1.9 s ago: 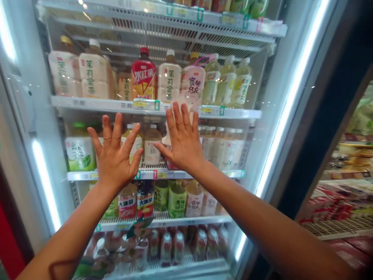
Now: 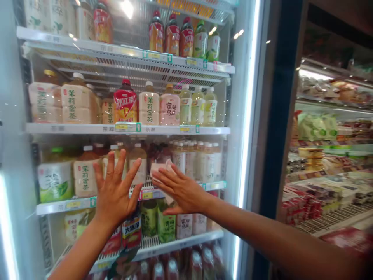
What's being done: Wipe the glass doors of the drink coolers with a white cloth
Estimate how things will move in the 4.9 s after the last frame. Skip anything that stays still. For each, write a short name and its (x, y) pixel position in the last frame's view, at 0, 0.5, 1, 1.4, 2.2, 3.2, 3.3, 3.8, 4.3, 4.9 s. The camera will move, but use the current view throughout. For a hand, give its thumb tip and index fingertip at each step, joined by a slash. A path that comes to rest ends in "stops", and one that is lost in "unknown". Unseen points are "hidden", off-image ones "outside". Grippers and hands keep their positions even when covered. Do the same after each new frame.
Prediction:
white cloth: (164, 177) (175, 177) (172, 173) (172, 192) (148, 215) (179, 214) (188, 236) (216, 228) (210, 204) (175, 167)
left hand: (140, 182)/(140, 160) (152, 197)/(154, 178) (147, 214)/(149, 196) (146, 226)/(146, 210) (110, 226)/(111, 208) (151, 239)/(151, 223) (166, 235)/(167, 218) (204, 215)/(212, 197) (192, 206)/(198, 187) (152, 174)/(153, 152)
right hand: (165, 207)/(157, 169) (151, 200)/(162, 168) (149, 205)/(161, 178) (152, 212)/(164, 191) (123, 239)/(134, 210) (158, 235)/(171, 214) (168, 242)/(180, 222) (197, 231)/(212, 211) (198, 220)/(203, 191) (169, 200)/(166, 165)

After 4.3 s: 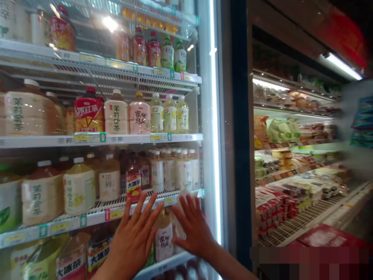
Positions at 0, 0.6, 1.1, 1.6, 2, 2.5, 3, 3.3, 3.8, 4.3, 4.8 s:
white cloth: (181, 219) (140, 180) (135, 179) (130, 182) (141, 174) (129, 195) (146, 173) (141, 180) (131, 202) (141, 195) (156, 196)
left hand: (159, 225)/(164, 202) (110, 192)/(106, 166) (110, 191)/(107, 166) (109, 191)/(108, 167) (109, 191)/(108, 167) (108, 192)/(106, 168) (104, 209)/(103, 187) stops
right hand: (168, 239)/(172, 205) (131, 220)/(128, 179) (128, 192)/(118, 173) (128, 192)/(120, 169) (132, 195)/(125, 171) (127, 206)/(118, 179) (136, 190)/(128, 172) (133, 195)/(123, 177) (131, 211)/(119, 192) (138, 207)/(128, 189) (148, 208)/(144, 187)

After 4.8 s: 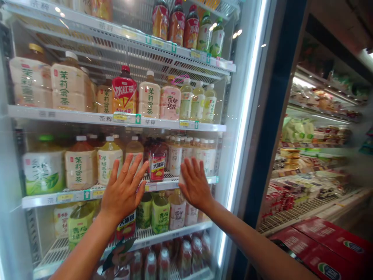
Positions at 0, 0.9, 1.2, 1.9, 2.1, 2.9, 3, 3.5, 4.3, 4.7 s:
white cloth: (189, 175) (172, 137) (155, 134) (165, 137) (162, 158) (165, 187) (179, 173) (173, 185) (142, 122) (111, 99)
right hand: (179, 185)/(181, 167) (162, 151)/(160, 130) (151, 146)/(142, 122) (158, 147)/(155, 126) (159, 159)/(158, 138) (157, 193)/(156, 174) (162, 187)/(166, 167) (172, 187)/(171, 169) (138, 135)/(123, 110) (109, 133)/(87, 113)

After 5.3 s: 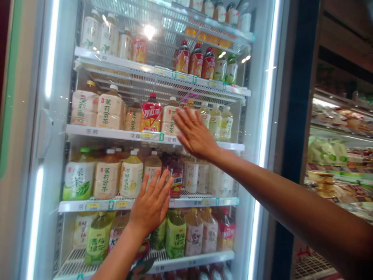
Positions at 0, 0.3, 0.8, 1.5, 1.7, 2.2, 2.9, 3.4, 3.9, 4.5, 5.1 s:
white cloth: (186, 128) (192, 154) (199, 179) (192, 216) (222, 211) (214, 225) (161, 212) (139, 202) (137, 171) (121, 171) (146, 203)
left hand: (169, 197)/(174, 179) (169, 197)/(174, 178) (169, 197)/(175, 178) (169, 200)/(175, 181) (166, 215)/(170, 196) (164, 218)/(169, 200) (161, 233)/(161, 210) (167, 202)/(173, 184) (151, 182)/(167, 168) (147, 181)/(159, 161) (164, 205)/(176, 185)
right hand: (174, 142)/(170, 121) (184, 163)/(183, 144) (191, 185)/(197, 167) (190, 214)/(196, 198) (204, 212)/(216, 197) (197, 227)/(212, 214) (152, 220)/(162, 199) (183, 204)/(190, 183) stops

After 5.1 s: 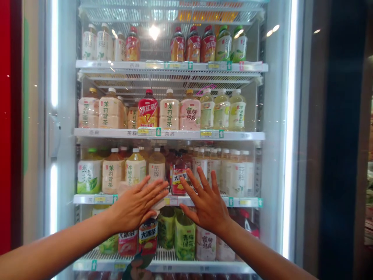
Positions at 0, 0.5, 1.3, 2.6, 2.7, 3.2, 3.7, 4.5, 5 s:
white cloth: (137, 198) (138, 200) (129, 222) (136, 223) (135, 200) (127, 181) (112, 193) (120, 195) (123, 168)
left hand: (157, 201)/(167, 180) (158, 205)/(168, 182) (147, 225)/(156, 203) (155, 226)/(165, 202) (153, 207)/(158, 183) (148, 195)/(151, 171) (137, 215)/(142, 194) (143, 206)/(146, 184) (147, 186)/(147, 161)
right hand: (180, 203)/(181, 179) (180, 203)/(181, 179) (177, 227)/(170, 200) stops

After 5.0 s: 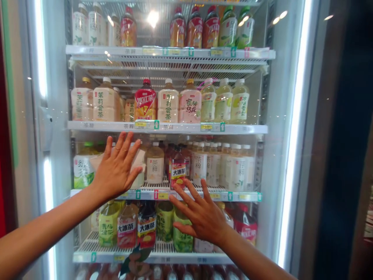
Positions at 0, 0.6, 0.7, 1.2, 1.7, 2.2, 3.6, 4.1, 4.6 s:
white cloth: (118, 163) (143, 190) (147, 185) (188, 148) (197, 150) (195, 171) (131, 157) (122, 123) (130, 129)
left hand: (144, 181)/(144, 155) (160, 199)/(172, 175) (165, 199)/(179, 177) (208, 173)/(220, 150) (214, 177)/(231, 151) (206, 182)/(229, 159) (153, 165)/(159, 137) (131, 113)/(127, 80) (107, 103)/(98, 66)
right hand: (173, 223)/(169, 197) (173, 224)/(169, 199) (178, 222)/(174, 198) (215, 203)/(226, 182) (215, 204)/(230, 181) (216, 204)/(230, 180) (183, 170)/(180, 141) (129, 158)/(110, 116) (138, 163)/(119, 135)

